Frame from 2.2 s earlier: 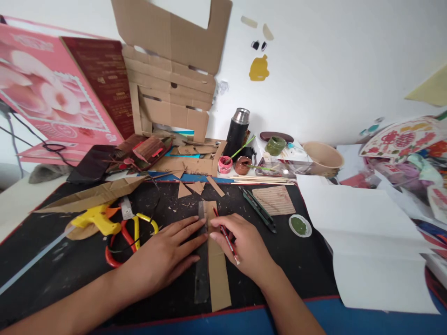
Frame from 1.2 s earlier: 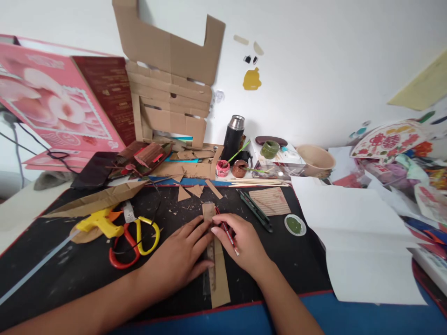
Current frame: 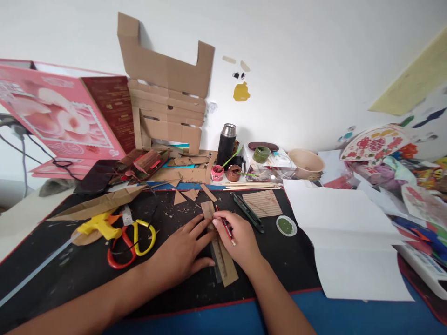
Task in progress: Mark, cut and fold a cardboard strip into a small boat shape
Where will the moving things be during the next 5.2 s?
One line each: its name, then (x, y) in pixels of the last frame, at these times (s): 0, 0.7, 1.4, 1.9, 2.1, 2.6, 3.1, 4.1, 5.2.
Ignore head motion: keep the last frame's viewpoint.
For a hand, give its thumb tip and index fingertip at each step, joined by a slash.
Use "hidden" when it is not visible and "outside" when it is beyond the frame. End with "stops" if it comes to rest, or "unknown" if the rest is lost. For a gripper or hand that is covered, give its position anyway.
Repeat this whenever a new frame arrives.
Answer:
clear plastic ruler: (213, 242) (204, 239) (201, 239) stops
left hand: (212, 260)/(219, 231) (200, 252)/(209, 232) (198, 248)/(207, 234) (197, 248)/(207, 231) (196, 245)/(205, 233) (197, 246)/(206, 225) stops

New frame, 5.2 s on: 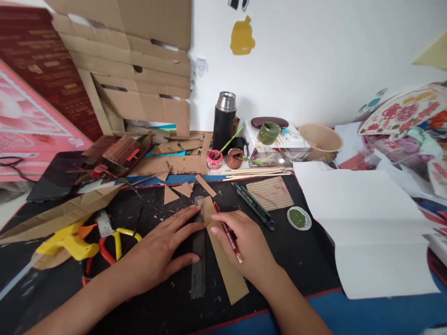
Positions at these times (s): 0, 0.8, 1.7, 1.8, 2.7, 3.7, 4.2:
red pencil: (228, 234) (240, 223) (227, 204) (226, 205) (224, 211) (229, 223) (240, 210)
right hand: (215, 227)/(210, 220) (223, 209)/(214, 222) (213, 195)/(210, 208) (213, 195)/(210, 208) (211, 200)/(208, 215) (211, 208)/(210, 230) (227, 191)/(222, 210)

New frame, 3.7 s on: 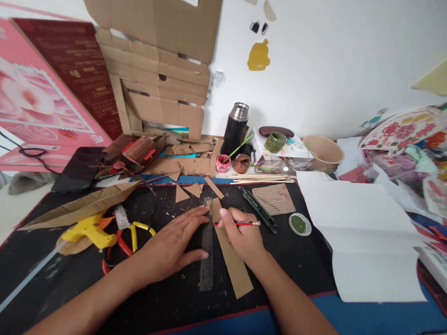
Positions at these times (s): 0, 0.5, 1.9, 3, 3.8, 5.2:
clear plastic ruler: (207, 243) (208, 242) (198, 233) (188, 233) (197, 237) (225, 238)
long cardboard strip: (230, 248) (230, 248) (208, 251) (212, 257) (215, 261) (209, 260)
red pencil: (237, 223) (249, 213) (250, 217) (241, 212) (237, 215) (241, 217)
left hand: (206, 251)/(211, 224) (208, 252)/(212, 219) (202, 259)/(216, 242) (187, 241)/(178, 256) (205, 246)/(193, 261) (208, 310)/(216, 295)
right hand: (222, 209)/(219, 229) (239, 195)/(230, 211) (244, 199)/(232, 213) (230, 202)/(223, 203) (223, 207)/(216, 209) (223, 209)/(223, 210)

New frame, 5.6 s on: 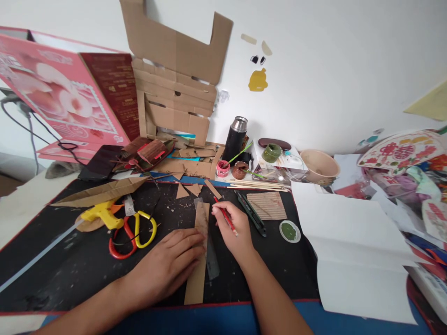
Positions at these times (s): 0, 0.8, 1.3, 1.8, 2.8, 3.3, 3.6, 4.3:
left hand: (196, 257)/(206, 254) (199, 243)/(206, 228) stops

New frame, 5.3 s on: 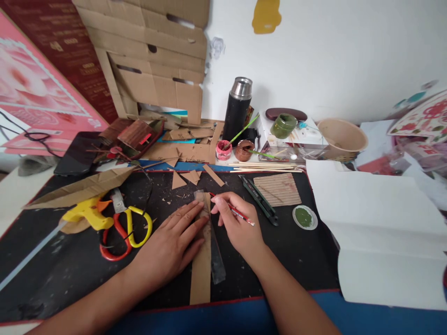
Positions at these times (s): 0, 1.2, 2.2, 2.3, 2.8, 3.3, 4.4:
red pencil: (233, 209) (234, 208) (230, 206) (227, 206) (226, 207) (226, 208) (232, 229)
right hand: (217, 198)/(211, 207) (218, 195)/(212, 206) (214, 197)/(210, 203) (213, 198)/(209, 204) (213, 197)/(205, 203) (213, 196)/(205, 205) (217, 216)/(211, 225)

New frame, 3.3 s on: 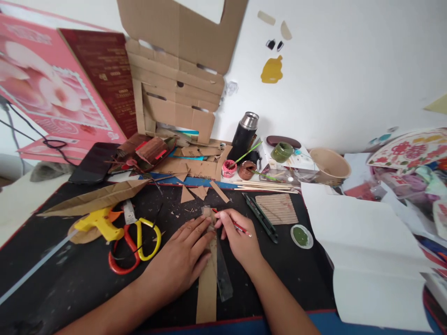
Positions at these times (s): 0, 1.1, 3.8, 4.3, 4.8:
clear plastic ruler: (217, 251) (216, 251) (219, 271) stops
red pencil: (233, 223) (238, 245) (253, 245) stops
right hand: (222, 212)/(213, 220) (226, 231)/(218, 240) (243, 232)/(233, 238) (240, 233)/(230, 239) (238, 234)/(229, 241)

